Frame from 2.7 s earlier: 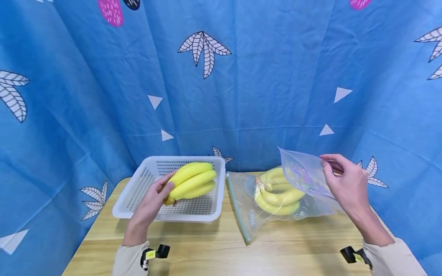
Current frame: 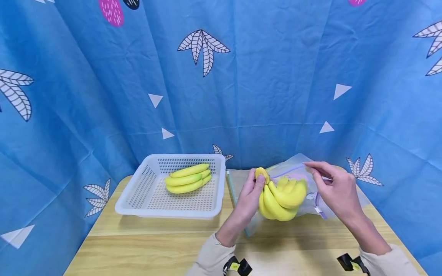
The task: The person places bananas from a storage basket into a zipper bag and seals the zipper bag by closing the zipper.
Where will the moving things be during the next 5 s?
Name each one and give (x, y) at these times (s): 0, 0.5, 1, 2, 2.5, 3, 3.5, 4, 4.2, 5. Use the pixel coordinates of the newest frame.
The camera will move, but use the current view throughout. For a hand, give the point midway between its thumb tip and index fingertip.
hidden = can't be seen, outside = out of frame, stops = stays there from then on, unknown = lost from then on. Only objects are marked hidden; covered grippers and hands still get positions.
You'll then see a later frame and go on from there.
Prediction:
yellow banana bunch: (282, 198) (288, 201) (284, 187) (283, 182) (282, 179) (281, 177) (281, 176) (282, 173) (282, 172) (288, 170)
clear bag with purple zipper: (309, 184) (307, 180) (302, 180) (300, 171) (299, 167) (301, 167) (301, 164) (299, 161) (300, 160) (308, 159)
left hand: (263, 177) (288, 201) (293, 205) (288, 212) (286, 203) (267, 188) (263, 184) (263, 183) (263, 182) (273, 179)
right hand: (307, 168) (302, 175) (301, 192) (312, 189) (304, 184) (304, 183) (303, 184) (302, 185) (303, 185) (310, 182)

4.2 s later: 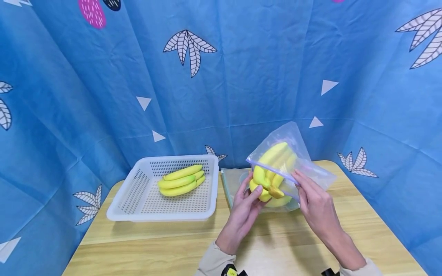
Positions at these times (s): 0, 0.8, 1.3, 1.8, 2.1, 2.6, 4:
yellow banana bunch: (274, 169) (278, 167) (308, 191) (308, 202) (307, 200) (302, 196) (301, 191)
clear bag with purple zipper: (290, 156) (297, 155) (333, 186) (333, 196) (332, 194) (328, 192) (327, 184)
left hand: (255, 180) (264, 176) (291, 196) (292, 206) (289, 206) (285, 203) (289, 199)
right hand: (294, 181) (300, 178) (330, 192) (326, 210) (324, 218) (318, 216) (328, 213)

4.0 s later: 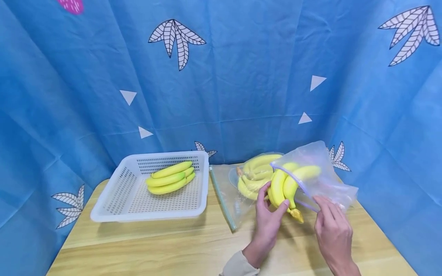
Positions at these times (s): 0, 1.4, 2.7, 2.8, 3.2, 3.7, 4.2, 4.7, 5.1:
yellow banana bunch: (291, 184) (290, 162) (302, 180) (303, 181) (313, 181) (315, 181) (311, 177) stops
clear bag with purple zipper: (315, 176) (313, 148) (327, 179) (326, 181) (330, 193) (331, 189) (321, 182) (319, 179) (323, 179)
left hand: (279, 192) (273, 181) (286, 187) (288, 189) (299, 187) (302, 190) (285, 186) (223, 164) (182, 163)
right hand: (316, 204) (308, 196) (332, 222) (332, 222) (322, 220) (324, 206) (330, 184) stops

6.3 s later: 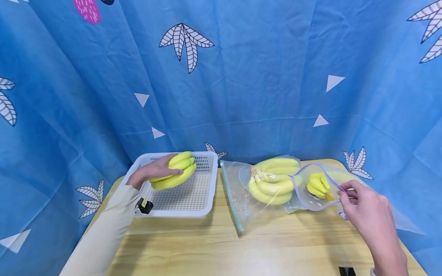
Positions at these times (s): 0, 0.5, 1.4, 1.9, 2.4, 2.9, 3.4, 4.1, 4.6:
yellow banana bunch: (174, 171) (183, 161) (229, 176) (249, 182) (284, 199) (290, 207) (299, 206) (305, 208) (304, 211)
clear bag with purple zipper: (333, 189) (332, 189) (335, 189) (331, 189) (337, 193) (349, 205) (353, 204) stops
left hand: (178, 165) (180, 148) (220, 176) (237, 177) (268, 191) (281, 199) (288, 205) (294, 211) (295, 214)
right hand: (339, 193) (338, 193) (337, 193) (335, 194) (332, 202) (326, 214) (337, 214) (342, 218) (339, 224)

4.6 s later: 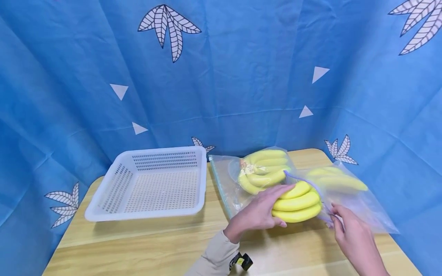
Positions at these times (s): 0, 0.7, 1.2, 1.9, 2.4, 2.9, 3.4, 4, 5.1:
yellow banana bunch: (297, 202) (283, 196) (267, 188) (294, 199) (305, 204) (306, 205) (309, 204) (318, 201) (319, 196)
clear bag with purple zipper: (341, 194) (338, 190) (316, 179) (322, 180) (319, 183) (320, 186) (319, 184) stops
left hand: (287, 206) (273, 201) (261, 194) (282, 204) (298, 210) (296, 213) (301, 209) (303, 203) (299, 199)
right hand: (329, 213) (310, 188) (290, 184) (323, 201) (328, 211) (329, 216) (332, 218) (337, 220) (339, 215)

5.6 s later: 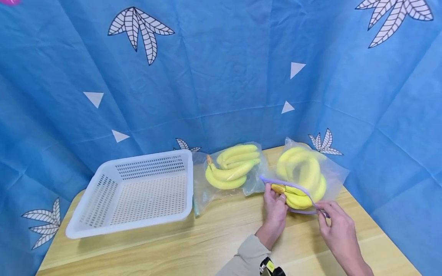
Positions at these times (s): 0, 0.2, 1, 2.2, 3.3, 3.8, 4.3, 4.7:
yellow banana bunch: (304, 188) (306, 189) (307, 185) (314, 183) stops
clear bag with purple zipper: (305, 175) (306, 175) (308, 176) (309, 177) (309, 178) (309, 179) (308, 181) (309, 183)
left hand: (282, 190) (282, 188) (285, 184) (287, 184) (310, 222) (315, 221) (310, 219) (298, 211)
right hand: (317, 210) (317, 211) (310, 213) (314, 215) (327, 217) (323, 222) (324, 225) (328, 231)

